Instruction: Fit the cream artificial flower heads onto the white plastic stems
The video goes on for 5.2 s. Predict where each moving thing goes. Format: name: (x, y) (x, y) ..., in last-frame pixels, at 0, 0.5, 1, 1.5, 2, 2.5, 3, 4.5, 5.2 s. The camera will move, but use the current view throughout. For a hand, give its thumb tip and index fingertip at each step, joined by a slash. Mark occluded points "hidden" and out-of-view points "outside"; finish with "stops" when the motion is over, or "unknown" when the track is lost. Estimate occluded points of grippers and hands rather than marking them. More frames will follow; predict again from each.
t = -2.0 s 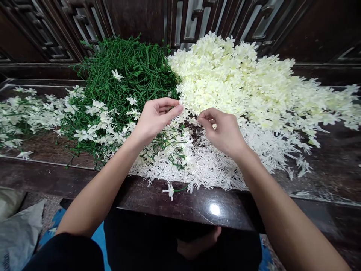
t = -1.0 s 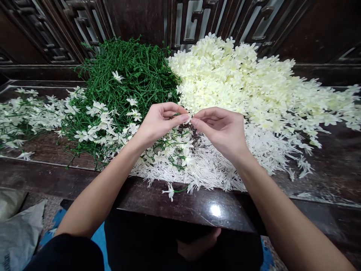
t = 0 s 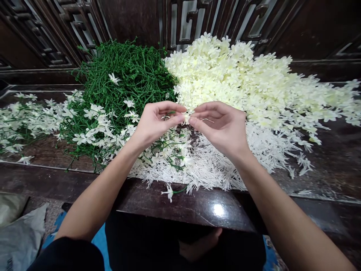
left hand: (188, 119)/(187, 114) (189, 120)/(185, 114) (185, 122)/(187, 118) (187, 124)/(186, 121) (184, 121)/(187, 127) (184, 122)/(187, 127) (184, 123)/(186, 129) (170, 102)/(171, 97) (182, 116)/(184, 108)
right hand: (185, 123)/(191, 115) (186, 124)/(190, 124) (188, 124)/(190, 125) (188, 126)/(189, 125) (190, 124)/(189, 126) (191, 125)/(187, 127) (190, 125)/(188, 128) (194, 123)/(199, 135) (194, 120)/(192, 118)

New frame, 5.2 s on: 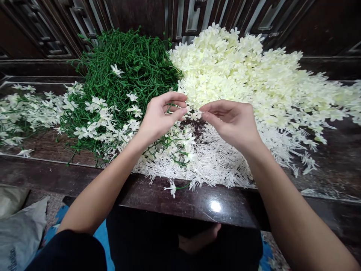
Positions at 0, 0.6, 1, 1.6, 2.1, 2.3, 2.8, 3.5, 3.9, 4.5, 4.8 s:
cream artificial flower head: (188, 108) (193, 114) (192, 113) (192, 113) (192, 112) (193, 113) (194, 114) (194, 117) (193, 116) stops
white plastic stem: hidden hidden hidden (195, 127) (201, 111) (199, 115) (202, 113) (199, 115) stops
left hand: (187, 111)/(190, 103) (193, 115)/(192, 112) (191, 114)/(191, 111) (192, 113)/(191, 111) (192, 113)/(191, 112) (192, 113)/(191, 112) (194, 114)/(192, 112) (196, 117)/(194, 116) (194, 115)/(195, 115) stops
right hand: (200, 116)/(198, 114) (196, 127)/(194, 123) (199, 128)/(188, 124) (198, 129)/(193, 123) (206, 117)/(195, 111) (200, 120)/(193, 118) (196, 117)/(197, 116) (195, 118)/(198, 118) (193, 119)/(199, 119) stops

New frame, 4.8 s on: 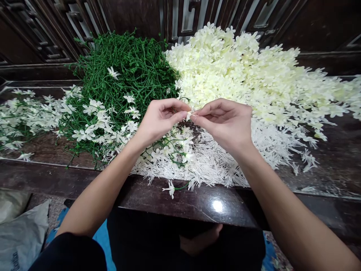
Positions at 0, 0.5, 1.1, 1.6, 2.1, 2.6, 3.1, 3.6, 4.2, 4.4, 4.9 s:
cream artificial flower head: (189, 114) (194, 116) (197, 115) (198, 113) (202, 109) (200, 110) (196, 112) (195, 118) stops
white plastic stem: (193, 114) (202, 118) (200, 113) (202, 110) (206, 106) hidden hidden hidden hidden hidden hidden
green plastic sprig with blossoms: (166, 141) (167, 140) (165, 139) (168, 143) (169, 143) (168, 143) (169, 144) (175, 144) stops
left hand: (190, 115)/(191, 113) (191, 116)/(191, 112) (188, 106)/(189, 99) (187, 112)/(185, 114) (195, 115)/(196, 116) (187, 111)/(191, 112) (189, 113)/(192, 115) (187, 117)/(192, 122) stops
right hand: (189, 117)/(197, 117) (184, 125)/(189, 116) (190, 119)/(195, 120) (193, 117)/(197, 117) (197, 112)/(202, 113) (194, 114)/(201, 115) (193, 117)/(197, 117) (194, 123)/(195, 124) (195, 124)/(192, 126) (196, 125)/(192, 127) (193, 121)/(192, 123)

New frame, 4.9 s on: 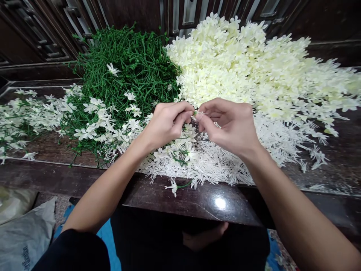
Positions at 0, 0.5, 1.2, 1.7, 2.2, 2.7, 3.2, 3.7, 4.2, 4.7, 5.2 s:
cream artificial flower head: hidden hidden hidden hidden hidden (180, 115) (179, 109) (181, 105) (185, 103) (188, 105) (190, 107)
white plastic stem: hidden hidden hidden hidden hidden hidden hidden hidden (209, 125) (206, 112) (198, 117)
green plastic sprig with blossoms: (176, 142) (167, 140) (162, 149) stops
left hand: (189, 113)/(194, 120) (179, 110)/(178, 109) (166, 120)/(174, 107) (165, 103)/(167, 101) (167, 111)/(172, 104) (181, 122)/(175, 129) (177, 111)/(180, 107) (178, 106)/(179, 107) (185, 104)/(185, 106) (190, 106)/(187, 106) (191, 111)/(189, 110)
right hand: (196, 118)/(195, 119) (205, 109)/(200, 109) (213, 110)/(209, 109) (211, 111)/(207, 110) (213, 111)/(207, 111) (186, 126)/(181, 122) (184, 126)/(180, 121) (218, 105)/(210, 104) (220, 130)/(208, 128) (205, 115)/(202, 111) (195, 118)/(196, 118)

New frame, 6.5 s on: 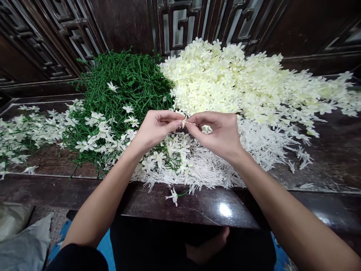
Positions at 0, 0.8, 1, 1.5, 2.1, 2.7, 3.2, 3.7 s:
left hand: (184, 123)/(187, 121) (184, 125)/(188, 121) (184, 126)/(190, 122) (185, 126)/(192, 124) (187, 121)/(188, 118) (191, 124)/(190, 119) (195, 124)/(190, 119) (194, 120)/(187, 119)
right hand: (189, 125)/(183, 127) (189, 125)/(183, 127) (188, 126)/(183, 127) (188, 126)/(182, 127) (188, 125)/(182, 126) (189, 125)/(182, 129) (191, 125)/(185, 128) (189, 120)/(189, 122)

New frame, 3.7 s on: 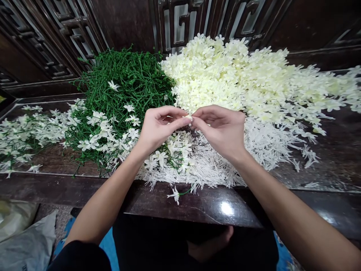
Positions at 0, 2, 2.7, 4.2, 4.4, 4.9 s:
cream artificial flower head: (190, 118) (191, 117) (176, 139) (197, 112) stops
green plastic stem: hidden (160, 115) (138, 91) (189, 116) stops
left hand: (196, 118)/(188, 118) (159, 121)/(162, 127) (142, 80)/(146, 84) (191, 113)/(192, 116) stops
right hand: (190, 118)/(191, 120) (187, 118)/(189, 118) (174, 144)/(176, 148) (195, 117)/(194, 121) stops

